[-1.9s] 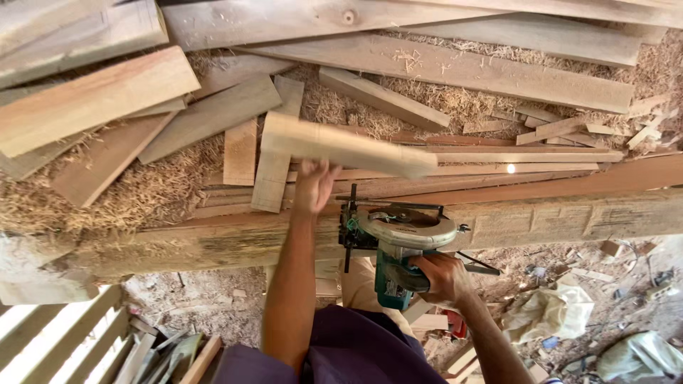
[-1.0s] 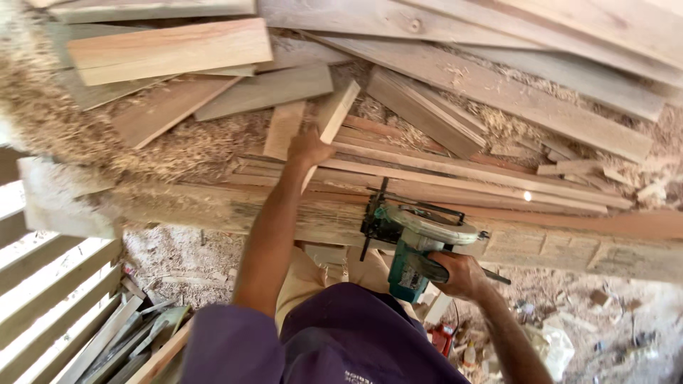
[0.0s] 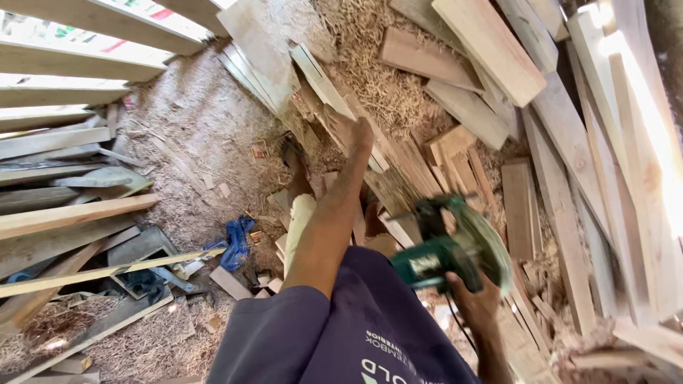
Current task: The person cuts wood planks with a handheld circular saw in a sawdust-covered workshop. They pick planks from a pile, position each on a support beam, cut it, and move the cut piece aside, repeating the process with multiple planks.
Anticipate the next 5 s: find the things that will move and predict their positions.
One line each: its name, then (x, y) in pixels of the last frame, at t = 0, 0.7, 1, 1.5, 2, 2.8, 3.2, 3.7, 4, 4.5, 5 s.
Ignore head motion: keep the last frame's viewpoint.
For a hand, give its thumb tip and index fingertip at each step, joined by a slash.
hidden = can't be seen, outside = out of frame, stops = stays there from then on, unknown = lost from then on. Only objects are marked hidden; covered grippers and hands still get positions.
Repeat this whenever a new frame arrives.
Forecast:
teal circular saw: (454, 251) (409, 222) (403, 218) (397, 209) (384, 194) (370, 181) (366, 177) (389, 202) (430, 250) (472, 280) (438, 251)
short grey wooden plank: (339, 108) (339, 103) (337, 101) (344, 102) (344, 94) (335, 83) (335, 81) (338, 93) (340, 109) (359, 123) (337, 108)
left hand: (359, 119)/(319, 102) (379, 186)/(356, 135) (375, 184)/(359, 137) (376, 170)/(367, 133) (371, 152)/(371, 130) (356, 139)/(362, 123) (355, 134)/(360, 118) (368, 167)/(363, 142) (351, 96)/(298, 83) (381, 146)/(384, 143) (329, 134)/(357, 97)
right hand: (448, 273)/(457, 271) (403, 252)/(412, 247) (398, 246)/(409, 244) (399, 233)/(409, 238) (390, 214)/(401, 217) (375, 200)/(390, 207) (370, 196)/(385, 202) (392, 229)/(401, 225) (426, 283)/(437, 269) (467, 294)/(467, 305) (433, 277)/(438, 276)

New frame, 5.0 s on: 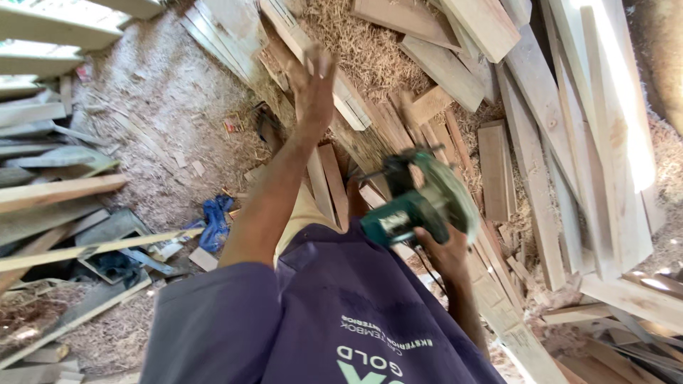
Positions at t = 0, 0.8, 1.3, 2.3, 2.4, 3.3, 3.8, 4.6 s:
teal circular saw: (422, 205) (385, 167) (370, 151) (353, 131) (352, 130) (430, 199) (419, 207) (414, 215)
short grey wooden plank: (316, 64) (330, 59) (329, 49) (320, 37) (319, 37) (302, 61) (299, 70) (491, 160)
left hand: (308, 92)/(337, 50) (363, 131)/(347, 87) (355, 111)/(351, 87) (336, 90)/(339, 69) (334, 90)/(337, 68) (281, 189)/(283, 190) (320, 79)/(281, 78) (421, 114)/(407, 93)
right hand: (417, 229)/(422, 230) (391, 189)/(400, 192) (379, 172)/(390, 176) (360, 149)/(376, 157) (359, 149)/(372, 154) (417, 228)/(425, 220) (413, 232)/(417, 227) (404, 239)/(409, 237)

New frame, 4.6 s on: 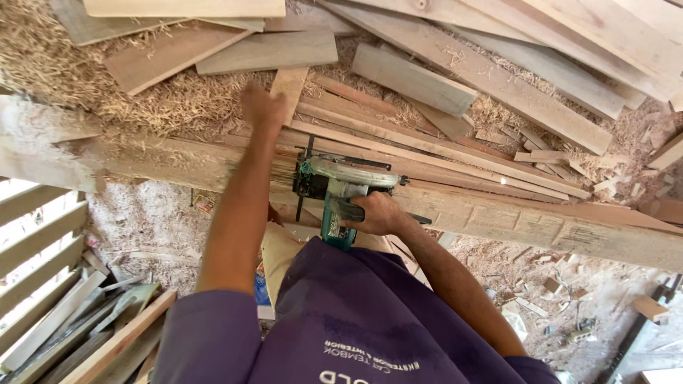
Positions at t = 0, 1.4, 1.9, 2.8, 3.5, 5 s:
teal circular saw: (344, 192) (344, 169) (347, 168) (337, 178) (247, 198) (200, 194)
short pale orange wooden plank: (288, 87) (184, 170) (172, 154) (146, 135) (139, 139) (124, 132)
left hand: (284, 92)/(257, 83) (245, 175)/(222, 187) (223, 150)/(196, 159) (180, 131)/(149, 144) (218, 174)/(172, 146) (187, 163)/(173, 141)
right hand: (343, 225)/(356, 215) (359, 194)/(371, 187) (363, 193)/(376, 188) (340, 206)/(359, 194) (250, 230)/(277, 209) (212, 212)/(233, 202)

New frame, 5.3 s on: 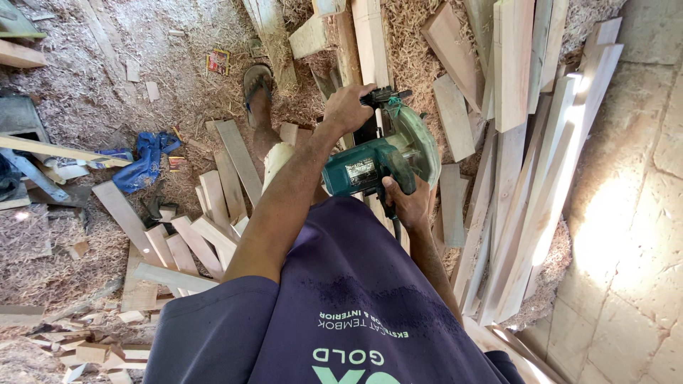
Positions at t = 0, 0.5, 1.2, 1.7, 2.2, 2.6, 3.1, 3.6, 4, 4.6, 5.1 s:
teal circular saw: (384, 155) (384, 147) (386, 185) (404, 253) (409, 249) (397, 217) (394, 190) (391, 178) (389, 166) (388, 153) (387, 144)
short pale orange wooden plank: (370, 43) (370, 38) (368, 58) (382, 74) (355, 60) (366, 68) (370, 72) (373, 65) (374, 59) (372, 49) (373, 44)
left hand: (366, 112)/(375, 87) (365, 103)/(374, 81) (368, 107)/(362, 92) (376, 98)/(373, 70) (358, 91)/(367, 94) (356, 120)/(356, 67) (370, 150)/(373, 100) (372, 133)/(375, 104) (372, 123)/(377, 100) (370, 109)/(378, 87) (368, 101)/(376, 79)
right hand: (385, 178)/(389, 183) (385, 169)/(386, 175) (381, 214)/(382, 214) (396, 272)/(397, 271) (402, 263)/(401, 265) (387, 243)/(387, 244) (391, 216)/(392, 212) (390, 203)/(394, 208) (390, 192)/(393, 196) (388, 178)/(391, 183) (386, 168)/(389, 174)

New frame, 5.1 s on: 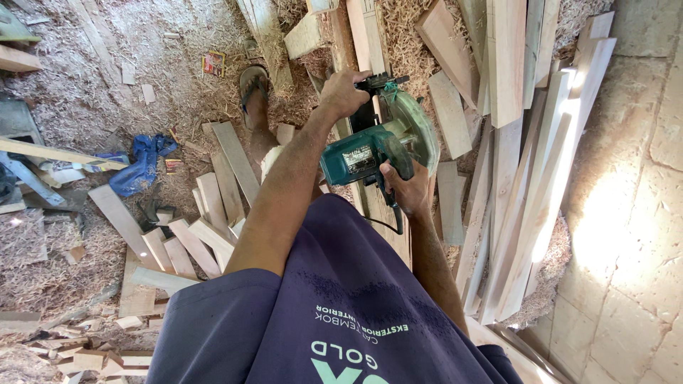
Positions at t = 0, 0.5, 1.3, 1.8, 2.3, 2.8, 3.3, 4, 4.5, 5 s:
teal circular saw: (382, 140) (391, 180) (387, 241) (385, 244) (377, 245) (378, 249) (386, 237) (388, 220) (392, 187) (389, 175)
short pale orange wooden plank: (366, 39) (366, 69) (366, 69) (365, 102) (441, 206) stops
short grey wooden plank: (450, 114) (450, 114) (450, 114) (450, 114) (450, 114) (425, 139) (333, 115) (359, 61) stops
left hand: (363, 98)/(371, 76) (367, 143)/(360, 118) (321, 96)/(308, 97) (375, 103)/(365, 101) (436, 132)/(428, 139) (430, 119)/(421, 116) (339, 104)/(310, 83) (360, 72)/(322, 37) (364, 147)/(362, 94) (369, 130)/(368, 96)
right hand: (382, 163)/(385, 170) (385, 207)/(390, 209) (378, 263)/(377, 261) (371, 266)/(371, 266) (366, 267)/(365, 268) (366, 271)/(368, 271) (380, 261)/(379, 261) (378, 248)/(379, 251) (386, 212)/(386, 208) (389, 199)/(393, 206)

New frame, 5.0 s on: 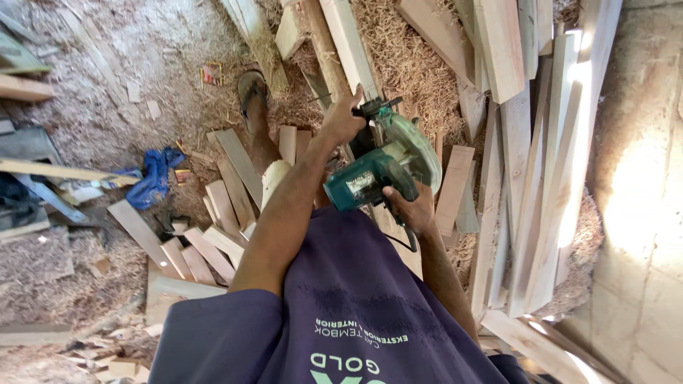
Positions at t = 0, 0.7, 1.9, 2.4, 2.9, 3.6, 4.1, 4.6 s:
teal circular saw: (384, 162) (376, 140) (391, 181) (421, 238) (411, 217) (379, 176) (375, 159) (369, 141)
short grey wooden plank: (349, 48) (346, 31) (351, 51) (357, 79) (336, 49) (344, 52) (347, 49) (342, 33)
left hand: (363, 119)/(359, 84) (356, 96)/(360, 76) (357, 39)/(309, 16) (377, 97)/(386, 89) (333, 73)/(368, 62) (354, 136)/(354, 85) (352, 117)/(359, 87) (350, 101)/(357, 75)
right hand: (386, 187)/(392, 195) (380, 160)/(388, 173) (390, 213)/(395, 218) (415, 252)/(415, 259) (405, 239)/(405, 241) (376, 200)/(378, 199) (377, 182)/(382, 190) (373, 164)/(381, 173)

